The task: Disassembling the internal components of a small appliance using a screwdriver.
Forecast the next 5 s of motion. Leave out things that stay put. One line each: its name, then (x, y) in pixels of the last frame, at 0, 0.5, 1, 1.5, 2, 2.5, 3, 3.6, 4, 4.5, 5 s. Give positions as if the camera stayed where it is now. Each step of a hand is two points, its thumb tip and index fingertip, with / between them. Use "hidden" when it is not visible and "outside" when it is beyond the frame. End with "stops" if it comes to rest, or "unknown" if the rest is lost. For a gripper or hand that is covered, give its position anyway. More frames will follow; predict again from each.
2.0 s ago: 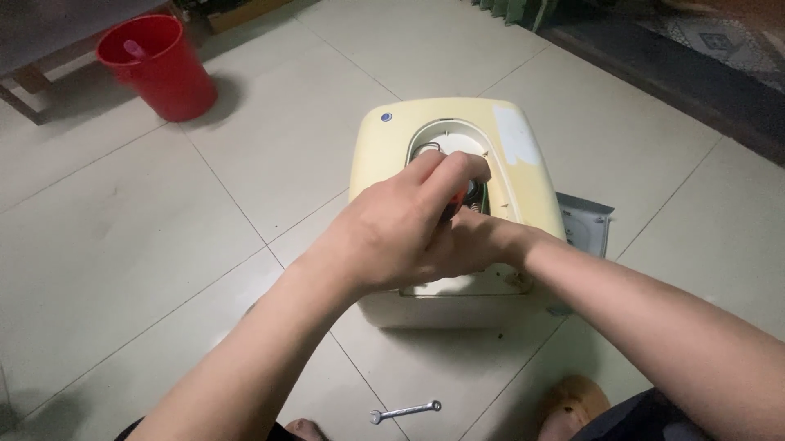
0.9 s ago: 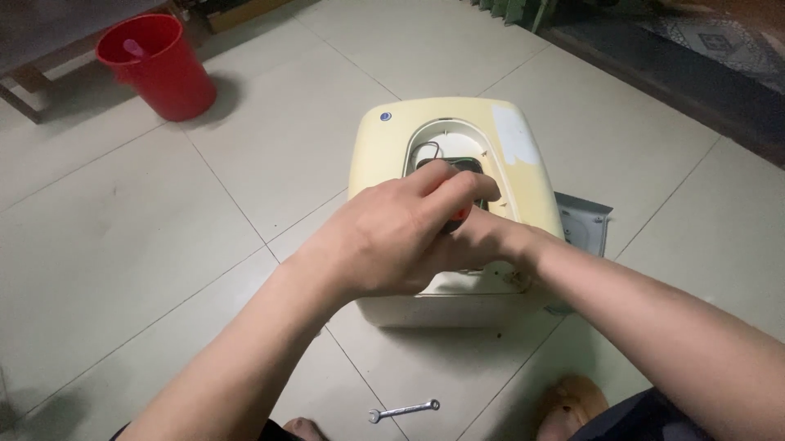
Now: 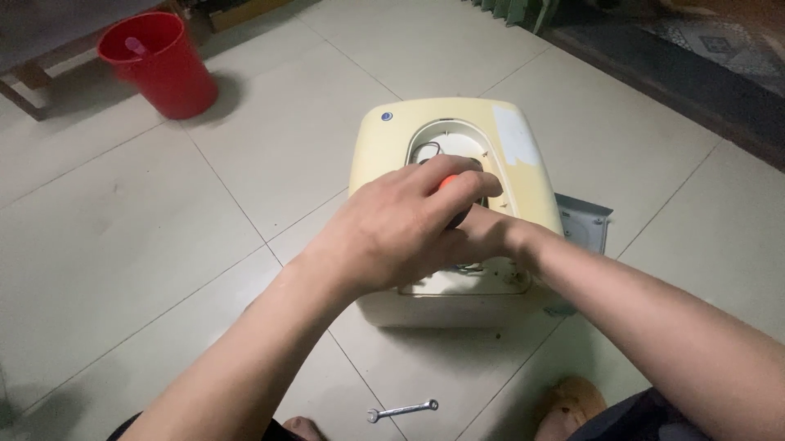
orange and blue screwdriver: (454, 203) (456, 208) (456, 214) (450, 219) (452, 201) (455, 205) (454, 212) (451, 219) (447, 211) (441, 202) (427, 193)
left hand: (464, 238)/(489, 186) (470, 233)/(489, 184) (473, 239)/(487, 185) (473, 242)/(486, 190) (472, 240)/(486, 183) (472, 228)/(487, 181) (467, 230)/(485, 182) (475, 235)/(481, 186) (453, 221)/(469, 174) (434, 224)/(464, 166) (423, 209)/(455, 151)
right hand: (457, 259)/(447, 252) (452, 266)/(444, 260) (450, 270)/(444, 263) (451, 270)/(447, 265) (447, 271)/(444, 266) (445, 273)/(444, 269) (446, 275)/(445, 274) (448, 277)/(448, 278) (450, 279)/(450, 281) (441, 252)/(442, 257) (442, 250)/(439, 257)

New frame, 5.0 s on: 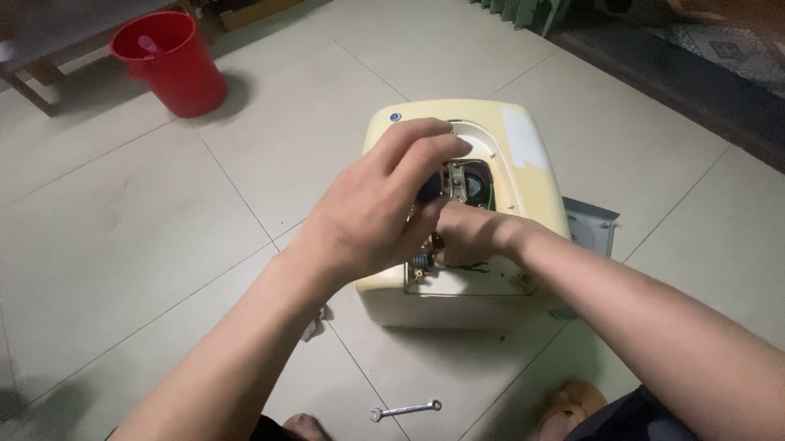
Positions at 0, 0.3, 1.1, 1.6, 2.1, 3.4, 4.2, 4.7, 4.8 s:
orange and blue screwdriver: (430, 190) (440, 200) (448, 198) (448, 196) (449, 196) (447, 190) (453, 195) (470, 217) (466, 212)
left hand: (426, 205)/(458, 146) (435, 208)/(467, 163) (445, 212)/(472, 173) (447, 213)/(471, 172) (454, 212)/(474, 172) (455, 218)/(478, 182) (441, 226)/(493, 185) (479, 245)/(491, 186) (468, 234)/(477, 183)
right hand: (445, 247)/(442, 255) (444, 249)/(441, 254) (435, 244)/(427, 234) (440, 244)/(445, 249) (438, 246)/(444, 250) (444, 250)/(446, 247) (441, 250)/(438, 239) stops

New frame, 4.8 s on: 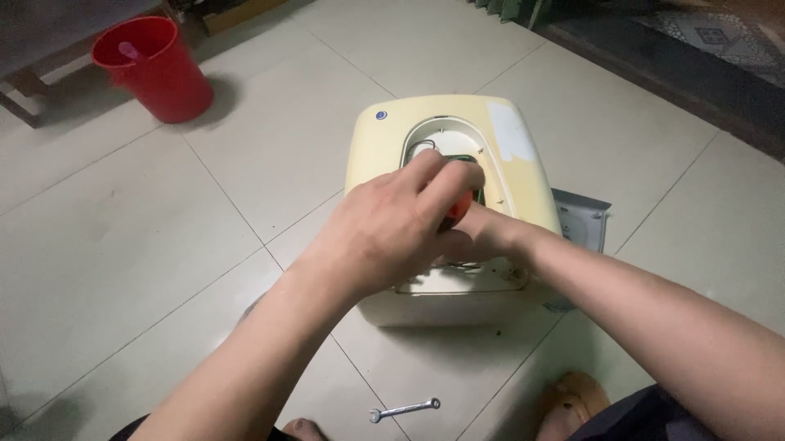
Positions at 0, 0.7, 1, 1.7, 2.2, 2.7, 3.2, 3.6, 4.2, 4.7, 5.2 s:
orange and blue screwdriver: (456, 211) (457, 213) (457, 217) (451, 215) (452, 217) (442, 213) (436, 216) (431, 190) (439, 191) (445, 185) (445, 185)
left hand: (459, 232)/(466, 182) (458, 231)/(480, 174) (456, 235)/(482, 182) (457, 231)/(475, 180) (463, 238)/(475, 180) (462, 229)/(469, 173) (455, 222)/(462, 175) (461, 213)/(466, 173) (458, 217)/(468, 169) (466, 208)/(451, 126) (452, 207)/(445, 117)
right hand: (437, 241)/(432, 233) (479, 226)/(473, 219) (474, 239)/(468, 230) (471, 256)/(463, 245) (475, 263)/(466, 249) (480, 281)/(470, 264) (483, 273)/(472, 252) unknown

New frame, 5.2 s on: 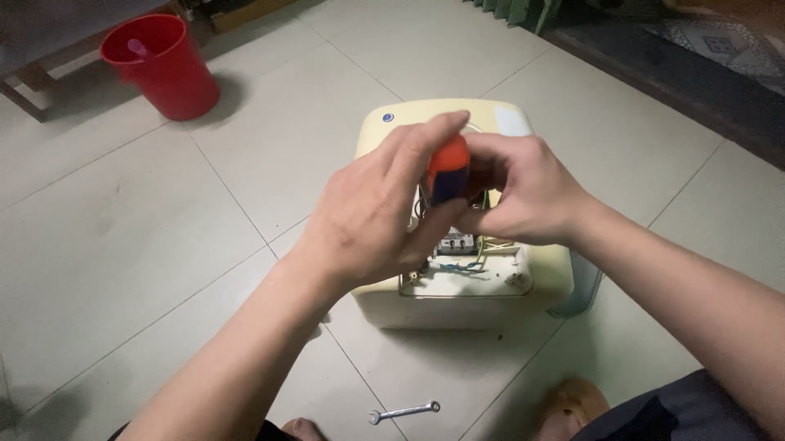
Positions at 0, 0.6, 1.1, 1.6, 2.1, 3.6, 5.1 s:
orange and blue screwdriver: (448, 181) (500, 118) (506, 111) (431, 172) (409, 165) (416, 175) (438, 191)
left hand: (455, 203)/(449, 111) (442, 265)/(438, 257) (425, 270)/(431, 259) (450, 190)/(421, 90) (426, 183)/(412, 104) (432, 204)/(425, 123) (436, 224)/(453, 138)
right hand: (463, 221)/(438, 177) (504, 120)/(500, 90) (511, 112)/(512, 85) (436, 208)/(425, 160) (445, 241)/(432, 235) (441, 255)/(441, 261) (436, 248)/(438, 257)

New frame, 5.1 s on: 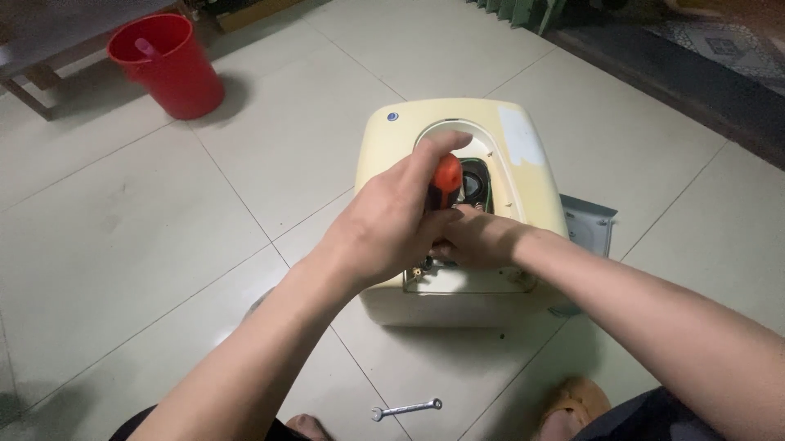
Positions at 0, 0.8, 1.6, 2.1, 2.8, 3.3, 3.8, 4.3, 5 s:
orange and blue screwdriver: (443, 191) (442, 191) (448, 191) (447, 188) (449, 190) (478, 190) (467, 195) (456, 186) (454, 180)
left hand: (441, 223)/(459, 139) (441, 221)/(464, 140) (433, 220)/(468, 143) (431, 220)/(465, 140) (437, 217)/(472, 147) (467, 221)/(506, 187) (464, 217)/(483, 162) (440, 216)/(468, 148) (463, 198)/(475, 131)
right hand: (440, 248)/(442, 257) (437, 246)/(444, 258) (437, 248)/(453, 259) (434, 251)/(452, 261) (432, 248)/(442, 259) (473, 240)/(437, 224) (481, 209)/(438, 189) (481, 217)/(437, 183) (461, 230)/(428, 171)

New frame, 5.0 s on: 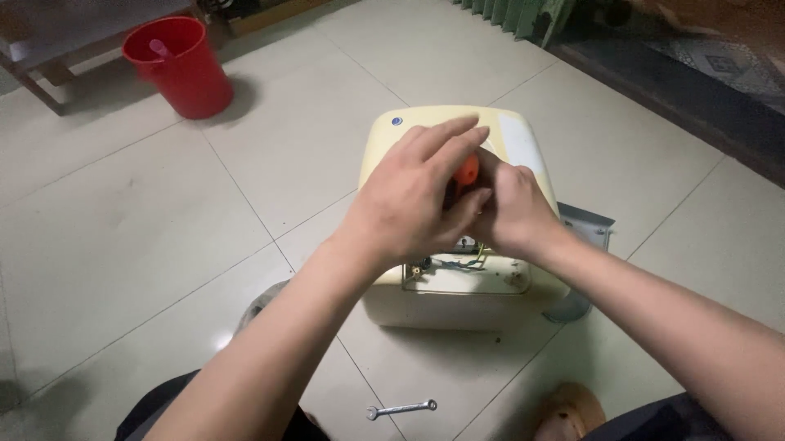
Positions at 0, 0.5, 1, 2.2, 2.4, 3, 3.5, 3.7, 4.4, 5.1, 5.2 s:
orange and blue screwdriver: (462, 180) (459, 191) (454, 198) (448, 203) (458, 204) (405, 190) (441, 185) (446, 189) (457, 194) stops
left hand: (471, 197)/(485, 132) (487, 191)/(491, 142) (480, 204)/(494, 145) (456, 221)/(488, 143) (478, 220)/(491, 148) (437, 148)/(413, 114) (438, 204)/(471, 129) (447, 206)/(481, 139) (458, 205)/(493, 149) (458, 197)/(492, 148) (471, 203)/(495, 157)
right hand: (467, 230)/(436, 171) (464, 218)/(453, 149) (465, 259)/(452, 249) (443, 249)/(432, 240) (439, 253)/(431, 248) (447, 265)/(445, 259) (448, 263)/(448, 267) (453, 258)/(444, 264) (433, 265)/(437, 271) (448, 268)/(443, 265) (447, 267)/(447, 257)

